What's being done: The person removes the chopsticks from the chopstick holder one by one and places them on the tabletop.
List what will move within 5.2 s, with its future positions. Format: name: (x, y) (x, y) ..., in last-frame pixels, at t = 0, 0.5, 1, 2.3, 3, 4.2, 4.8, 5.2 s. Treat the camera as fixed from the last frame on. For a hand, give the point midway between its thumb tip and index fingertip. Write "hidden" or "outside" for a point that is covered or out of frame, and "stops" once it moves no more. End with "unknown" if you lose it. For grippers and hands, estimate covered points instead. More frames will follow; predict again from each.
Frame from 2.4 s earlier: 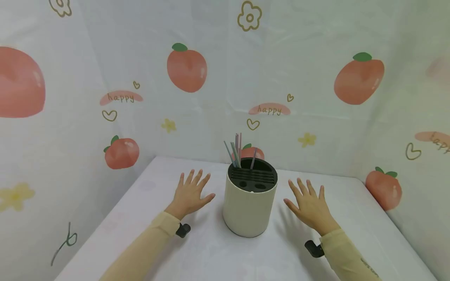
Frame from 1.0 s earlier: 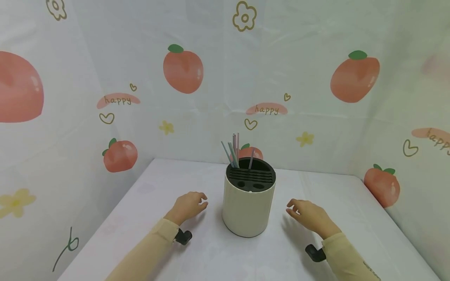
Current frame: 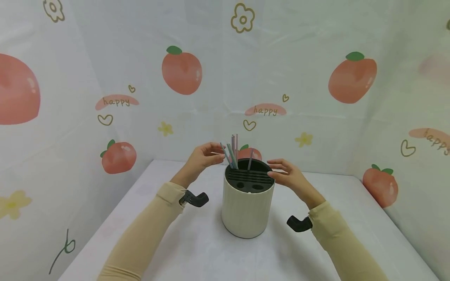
light blue chopstick: (226, 154) (226, 154) (226, 155) (198, 176) (204, 218) stops
left hand: (222, 155) (224, 159) (224, 160) (199, 144) (205, 195) (207, 200) (206, 186) (216, 152)

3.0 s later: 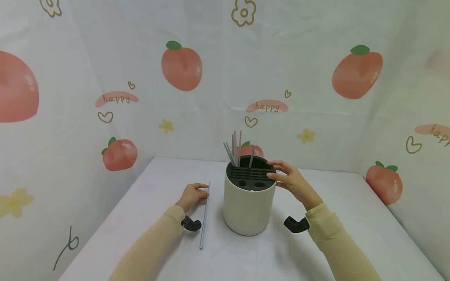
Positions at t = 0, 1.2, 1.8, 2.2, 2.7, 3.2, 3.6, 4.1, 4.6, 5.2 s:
light blue chopstick: (231, 155) (231, 155) (231, 155) (231, 155) (231, 155) (231, 151) (222, 129) (196, 152) (197, 213) (198, 220)
left hand: (206, 193) (208, 198) (207, 183) (217, 150) (226, 154) (226, 149) (212, 111) (192, 121) (200, 185) (202, 196)

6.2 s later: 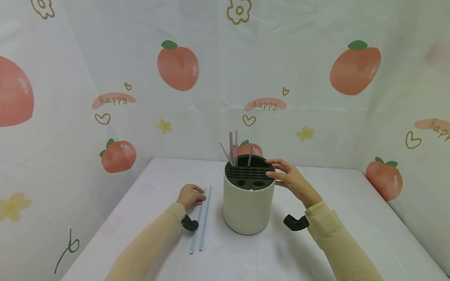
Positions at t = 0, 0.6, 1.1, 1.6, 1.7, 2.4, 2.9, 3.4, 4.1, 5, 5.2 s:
light green chopstick: (225, 154) (225, 154) (225, 154) (225, 154) (226, 154) (227, 148) (192, 117) (185, 204) (187, 217) stops
left hand: (202, 197) (201, 174) (217, 152) (225, 159) (225, 159) (224, 149) (181, 98) (187, 170) (192, 197) stops

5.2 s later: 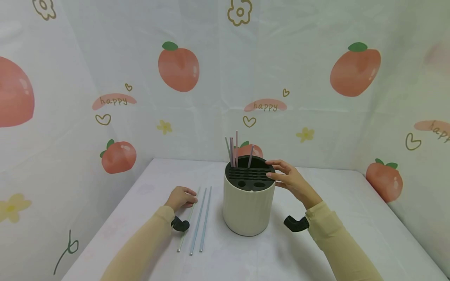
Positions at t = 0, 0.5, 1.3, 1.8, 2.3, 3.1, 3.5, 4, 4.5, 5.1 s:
light green chopstick: (229, 151) (229, 151) (229, 151) (229, 151) (229, 151) (213, 121) (186, 141) (179, 210) (180, 220) (181, 221)
left hand: (193, 200) (192, 197) (223, 146) (227, 155) (226, 155) (201, 107) (179, 121) (183, 182) (185, 199) (187, 202)

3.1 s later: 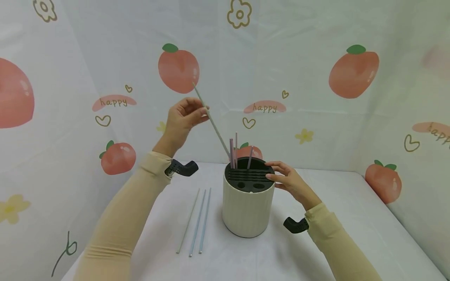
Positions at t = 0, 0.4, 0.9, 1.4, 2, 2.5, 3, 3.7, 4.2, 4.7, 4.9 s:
light green chopstick: (212, 123) (186, 143) (179, 212) (179, 221) stops
purple chopstick: (231, 153) (231, 153) (231, 153) (231, 153) (231, 153) (231, 153) (231, 153) (231, 153) (231, 153) (231, 152) (228, 144)
left hand: (201, 108) (179, 122) (183, 184) (185, 200) (186, 203) (186, 203) (189, 187) (223, 150) (230, 158) (229, 156) (225, 143)

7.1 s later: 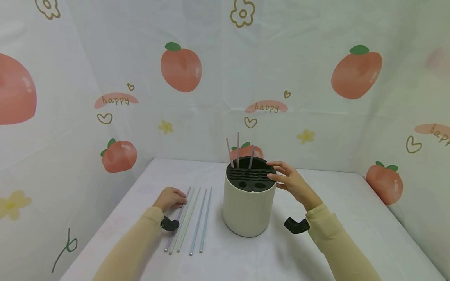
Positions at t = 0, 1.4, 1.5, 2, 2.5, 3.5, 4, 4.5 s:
pink chopstick: (230, 153) (230, 153) (230, 153) (230, 153) (230, 153) (205, 119) (174, 177) (165, 214)
left hand: (183, 202) (201, 153) (209, 151) (228, 156) (229, 160) (196, 103) (173, 154) (171, 195)

